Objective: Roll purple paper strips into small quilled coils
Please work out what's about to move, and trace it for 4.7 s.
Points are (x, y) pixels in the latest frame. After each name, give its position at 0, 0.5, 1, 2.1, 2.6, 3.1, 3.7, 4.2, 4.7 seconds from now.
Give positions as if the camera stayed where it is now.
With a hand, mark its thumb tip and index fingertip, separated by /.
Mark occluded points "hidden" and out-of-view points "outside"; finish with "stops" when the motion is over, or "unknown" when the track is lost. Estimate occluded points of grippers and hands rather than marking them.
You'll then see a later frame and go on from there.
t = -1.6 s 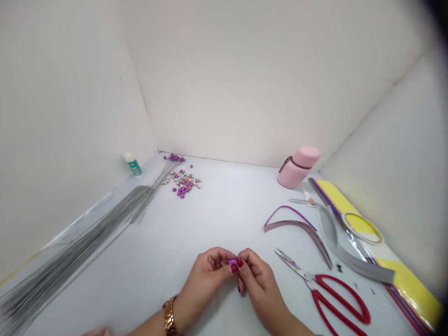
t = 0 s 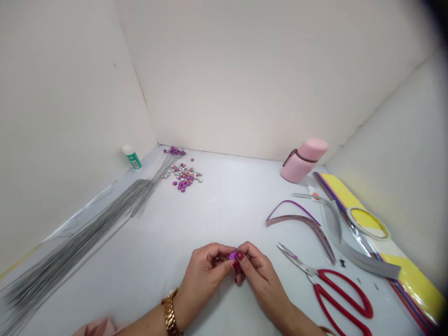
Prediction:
small folded purple paper star: (234, 257) (236, 256) (237, 259) (234, 257) (237, 256) (238, 257) (232, 258) (234, 255) (230, 246)
left hand: (239, 259)/(242, 261) (239, 256)/(243, 260) (235, 261)/(242, 264) (241, 260)/(238, 262) (236, 262)/(237, 254) (233, 257)/(242, 258) (237, 259)/(238, 256) (236, 256)/(237, 257) (229, 247)/(231, 245)
right hand: (239, 253)/(238, 266) (240, 250)/(242, 265) (239, 251)/(242, 266) (239, 252)/(241, 268) (241, 250)/(242, 264) (240, 250)/(242, 266) (240, 251)/(239, 265) (242, 250)/(241, 263) (346, 311)/(326, 277)

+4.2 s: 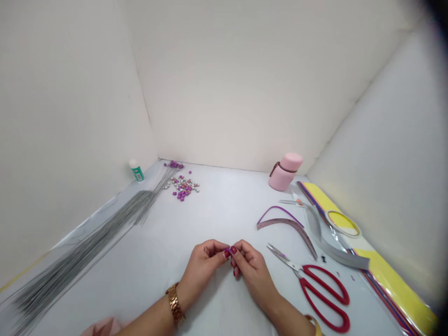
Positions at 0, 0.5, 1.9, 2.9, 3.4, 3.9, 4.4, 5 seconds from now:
small folded purple paper star: (230, 251) (226, 243) (226, 245) (226, 248) (221, 243) (229, 254) (232, 253) (232, 260)
red-handled scissors: (305, 275) (305, 275) (244, 267) (305, 275) stops
left hand: (231, 251)/(232, 253) (224, 244)/(227, 243) (227, 246)/(227, 247) (224, 245)/(224, 246) (220, 241)/(221, 241) (230, 251)/(231, 257) (230, 255)/(237, 254) (229, 262)/(236, 260)
right hand: (236, 246)/(236, 258) (330, 302)/(311, 273) (244, 275)/(236, 251) (314, 285)/(302, 260) (253, 287)/(237, 273) (232, 250)/(233, 268) (235, 254)/(234, 270) (237, 264)/(234, 274)

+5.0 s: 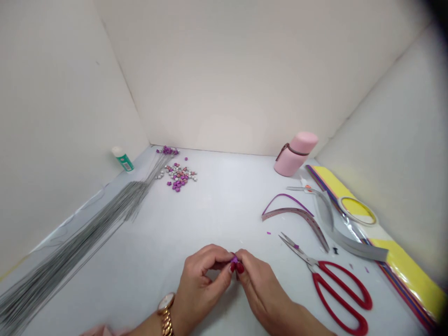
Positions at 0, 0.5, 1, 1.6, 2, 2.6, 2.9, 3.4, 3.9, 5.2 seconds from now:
left hand: (231, 266)/(239, 264) (229, 269)/(235, 268) (229, 271)/(234, 274) (231, 262)/(238, 258) (230, 265)/(236, 262) (229, 265)/(236, 263) (228, 264)/(233, 268) (229, 262)/(236, 263) (227, 266)/(239, 260) (229, 261)/(236, 257)
right hand: (240, 265)/(237, 278) (240, 269)/(238, 280) (239, 272)/(234, 282) (242, 259)/(232, 254) (241, 264)/(230, 254) (241, 266)/(229, 254) (241, 270)/(227, 258) (240, 264)/(228, 254) stops

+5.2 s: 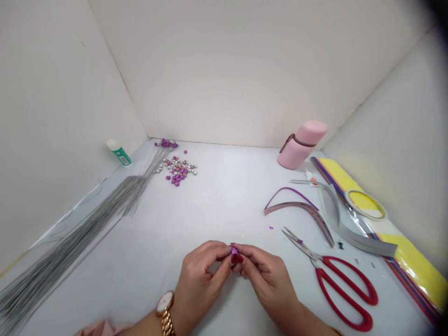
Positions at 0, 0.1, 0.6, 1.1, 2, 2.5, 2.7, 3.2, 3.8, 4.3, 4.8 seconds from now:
left hand: (230, 258)/(238, 254) (230, 259)/(237, 257) (228, 258)/(235, 259) (230, 253)/(239, 253) (227, 259)/(236, 259) (230, 253)/(235, 250) (230, 256)/(235, 251) (229, 259)/(233, 261) (228, 258)/(236, 254) (229, 258)/(234, 261) (228, 255)/(237, 251)

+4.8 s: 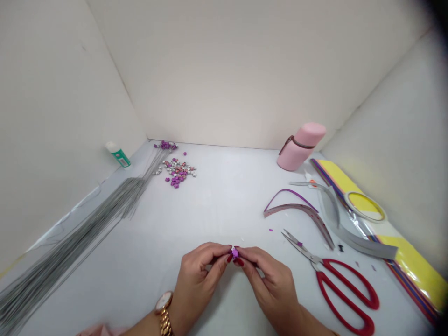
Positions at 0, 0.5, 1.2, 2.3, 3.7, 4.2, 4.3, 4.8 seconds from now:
small folded purple paper star: (235, 253) (233, 256) (235, 251) (235, 253) (230, 245) (195, 213) (156, 191) (156, 191)
left hand: (227, 258)/(236, 254) (228, 262)/(234, 266) (228, 259)/(237, 251) (228, 261)/(237, 253) (229, 246)/(236, 252) (204, 225)/(214, 226) (213, 229)/(221, 229) (230, 247)/(229, 243)
right hand: (245, 261)/(234, 252) (242, 264)/(230, 259) (244, 259)/(232, 251) (245, 260)/(232, 252) (239, 252)/(231, 251) (240, 248)/(230, 255) (238, 248)/(232, 262) (237, 252)/(232, 264)

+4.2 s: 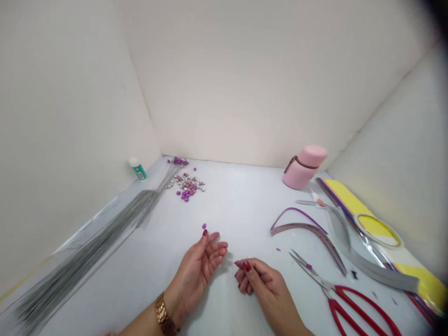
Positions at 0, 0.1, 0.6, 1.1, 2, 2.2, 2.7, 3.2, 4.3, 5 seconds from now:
small folded purple paper star: (204, 226) (171, 203) stops
purple paper strip: (296, 208) (296, 208) (296, 208) (296, 208) (203, 232) (205, 236) (220, 252) (242, 257) (222, 227) (251, 258)
purple paper strip: hidden hidden hidden hidden hidden hidden hidden (255, 253) (348, 223) (281, 215)
pink patterned paper strips: (314, 230) (314, 230) (314, 230) (314, 230) (286, 241) (299, 247) (310, 233) stops
left hand: (213, 238)/(221, 240) (221, 242)/(228, 243) (237, 261)/(236, 258) (250, 284)/(249, 279) (229, 254)/(234, 260) (229, 255)/(234, 261) (240, 269)/(241, 283) (246, 280)/(239, 298) (213, 247)/(215, 250) (241, 290)/(256, 288)
right hand: (246, 263)/(237, 270) (245, 263)/(239, 278) (244, 266)/(239, 280) (275, 243)/(267, 245) (244, 275)/(241, 266) (256, 257)/(248, 261) (264, 255)/(255, 246) (248, 270)/(245, 282) (354, 232)/(356, 236) (270, 272)/(255, 256)

